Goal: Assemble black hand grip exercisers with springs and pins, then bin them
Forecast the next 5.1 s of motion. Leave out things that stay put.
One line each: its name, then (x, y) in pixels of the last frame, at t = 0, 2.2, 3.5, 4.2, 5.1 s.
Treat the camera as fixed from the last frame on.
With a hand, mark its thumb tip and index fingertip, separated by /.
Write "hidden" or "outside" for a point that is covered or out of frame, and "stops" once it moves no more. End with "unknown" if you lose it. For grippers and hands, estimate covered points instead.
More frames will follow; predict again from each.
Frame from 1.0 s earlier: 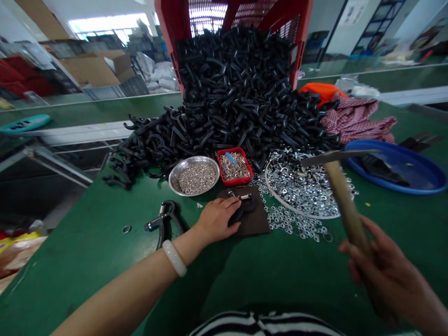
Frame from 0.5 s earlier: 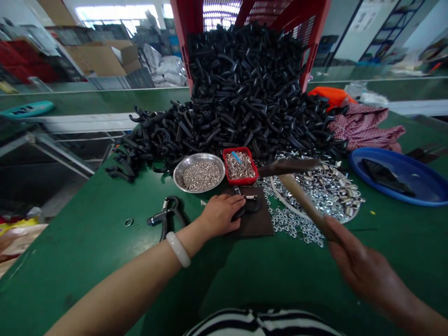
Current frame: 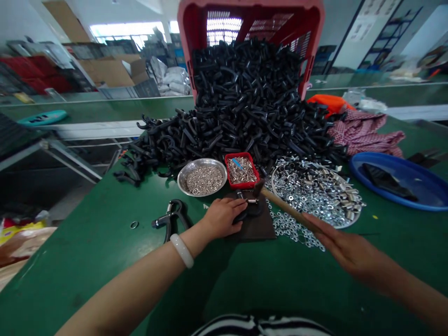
black hand grip exerciser: (249, 209) (174, 211) (162, 212) stops
left hand: (241, 223)/(248, 204) (176, 225)/(169, 200) (268, 215)/(267, 192) (267, 201)/(258, 200) (266, 205)/(259, 205)

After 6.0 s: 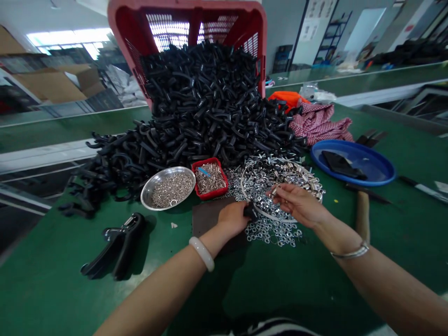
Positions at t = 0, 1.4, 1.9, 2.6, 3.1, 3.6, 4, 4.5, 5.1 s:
black plastic slotted handle: (249, 212) (223, 210) (228, 230) (215, 221) (219, 220) (219, 223) (218, 224) (217, 229) (206, 226)
metal coil spring: (272, 193) (241, 198) (229, 200) hidden hidden hidden hidden hidden (209, 200)
black-knobbed adjustment screw: hidden hidden hidden hidden hidden hidden hidden (253, 162) (214, 213)
left hand: (251, 217)/(250, 212) (240, 211)/(234, 208) (237, 217)/(235, 219) (214, 199)/(220, 207) (220, 200)/(223, 209) (221, 201)/(225, 208) (224, 202)/(226, 206) (220, 202)/(224, 208) (201, 201)/(216, 212)
right hand: (277, 190)/(274, 190) (240, 194)/(245, 199) (226, 201)/(231, 196) (258, 180)/(257, 179) (255, 175)/(255, 177) (226, 205)/(225, 203) (241, 176)/(239, 179) (254, 164)/(257, 161) (215, 219)/(212, 209)

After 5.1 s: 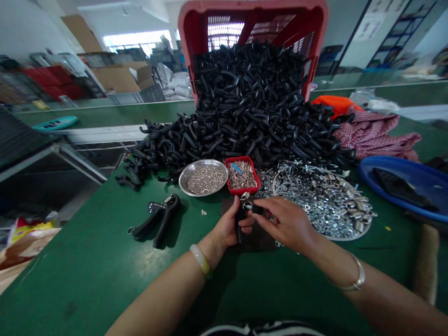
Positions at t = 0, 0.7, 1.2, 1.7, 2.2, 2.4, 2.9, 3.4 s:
black plastic slotted handle: (239, 220) (236, 212) (244, 210) (246, 212) (241, 214) stops
metal coil spring: (245, 197) (238, 193) (242, 190) (239, 195) (237, 199) (238, 200) (240, 198) (255, 210)
black-knobbed adjustment screw: (255, 209) (241, 213) (251, 214) (254, 207) (251, 205) (250, 206) (250, 211) (245, 215)
left hand: (238, 196)/(250, 210) (224, 201)/(244, 212) (236, 203)/(250, 210) (252, 202)/(251, 203) (248, 197)/(244, 206) (247, 197)/(243, 207) (258, 214)/(249, 211) (249, 228)/(242, 205)
right hand: (256, 215)/(252, 205) (248, 230)/(243, 218) (254, 222)/(251, 213) (255, 202)/(257, 222) (252, 202)/(253, 210) (251, 203)/(254, 217) (255, 204)/(256, 228) (254, 212)/(254, 210)

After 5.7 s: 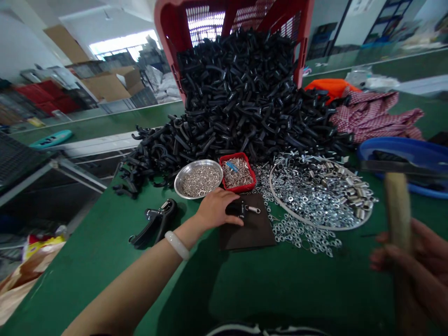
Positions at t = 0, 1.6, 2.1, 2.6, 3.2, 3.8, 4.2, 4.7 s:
wooden-handled hammer: (400, 229) hidden hidden (394, 238) stops
black plastic slotted handle: (234, 208) (254, 198) (254, 211) (245, 212) (243, 218) (248, 219) (245, 228) (247, 226)
black plastic hooked handle: hidden hidden (166, 185) (172, 181) (229, 210) (235, 209) (235, 219) (235, 212)
metal coil spring: (253, 210) hidden hidden (257, 185) (258, 190) (251, 193) (249, 201) (247, 200)
black-knobbed adjustment screw: (242, 213) (262, 203) hidden hidden hidden hidden hidden hidden
left hand: (244, 225)/(241, 198) (269, 215)/(248, 190) (161, 181)/(160, 180) (153, 148)/(160, 150) (228, 174)/(234, 175) (233, 183)/(239, 196) (238, 187)/(243, 199) (240, 192)/(242, 185)
right hand: (384, 250)/(382, 223) (285, 196)/(272, 196) (258, 189)/(266, 197) (243, 189)/(247, 190) (245, 195)/(248, 193) (242, 196)/(249, 203) (241, 206)/(244, 209) (239, 199)/(239, 203)

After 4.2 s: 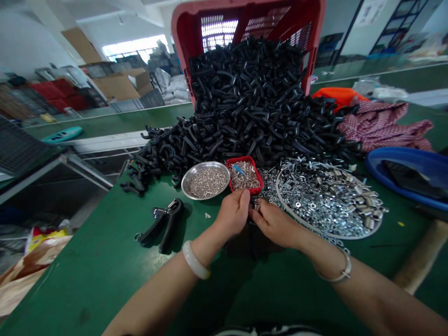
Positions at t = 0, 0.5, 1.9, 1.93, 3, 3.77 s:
black plastic slotted handle: (253, 231) (254, 230) (248, 218) stops
black plastic hooked handle: (244, 222) (243, 215) (242, 204) (242, 204) (247, 203) (251, 204)
left hand: (248, 190)/(252, 203) (250, 195)/(250, 188) (248, 195)/(244, 184) (245, 190)/(242, 183) (241, 195)/(245, 191) (251, 204)/(247, 205)

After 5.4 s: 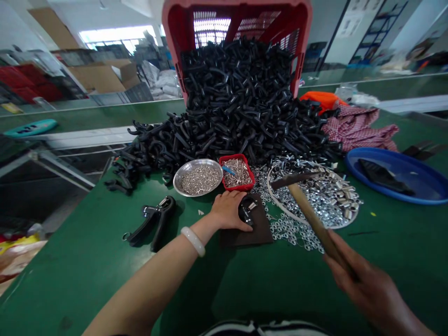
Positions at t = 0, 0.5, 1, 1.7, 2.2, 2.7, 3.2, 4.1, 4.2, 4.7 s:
wooden-handled hammer: (313, 219) (352, 229) (382, 237) (382, 237) (382, 237) (382, 237) (382, 237) (382, 237) (382, 237) hidden
black plastic slotted handle: (245, 213) (242, 214) (239, 210) (241, 214) (238, 217) (237, 216) (237, 216) (237, 216) (234, 219) (234, 219)
black plastic hooked handle: (244, 200) (242, 199) (239, 200) (234, 202) (230, 199) (230, 199) (230, 199) (229, 199) (227, 205) (227, 205)
black-knobbed adjustment screw: (249, 220) (248, 221) (243, 210) (237, 197) (237, 196) (236, 196) (236, 196) (235, 197) (234, 196) hidden
small blue-handled tool: (229, 171) (229, 171) (229, 171) (229, 171) (225, 167) (255, 158) (261, 190) (244, 161) (243, 159) (233, 163)
left hand: (252, 230)/(247, 193) (251, 230)/(243, 197) (247, 217)/(243, 202) (234, 197)/(229, 194) (234, 202)/(231, 189) (234, 202)/(233, 190) (235, 202)/(232, 190) (228, 196)/(226, 188) (216, 188)/(214, 182) (201, 184)/(199, 184)

